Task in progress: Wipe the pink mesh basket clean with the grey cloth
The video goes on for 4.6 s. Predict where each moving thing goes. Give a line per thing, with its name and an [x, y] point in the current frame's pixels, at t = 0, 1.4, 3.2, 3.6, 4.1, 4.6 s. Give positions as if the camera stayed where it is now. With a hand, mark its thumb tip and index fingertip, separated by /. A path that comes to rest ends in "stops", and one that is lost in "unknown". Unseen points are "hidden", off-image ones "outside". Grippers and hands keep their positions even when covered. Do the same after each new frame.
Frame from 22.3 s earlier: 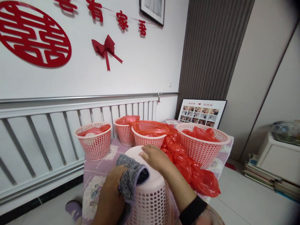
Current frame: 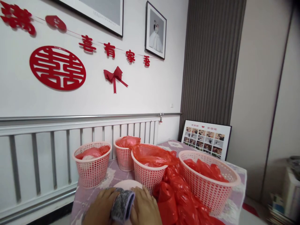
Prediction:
grey cloth: [122, 204] [126, 205] [119, 203] [123, 181] [119, 184] [124, 205]
pink mesh basket: [128, 206] [128, 219] [130, 212] [125, 211] [125, 212] [131, 216]
left hand: [111, 209]/[121, 194] [118, 206]/[127, 193] [109, 217]/[116, 195] [126, 178]/[129, 177] [117, 190]/[121, 181] [111, 213]/[121, 194]
right hand: [132, 205]/[131, 188] [136, 211]/[135, 189] [137, 198]/[137, 184] stops

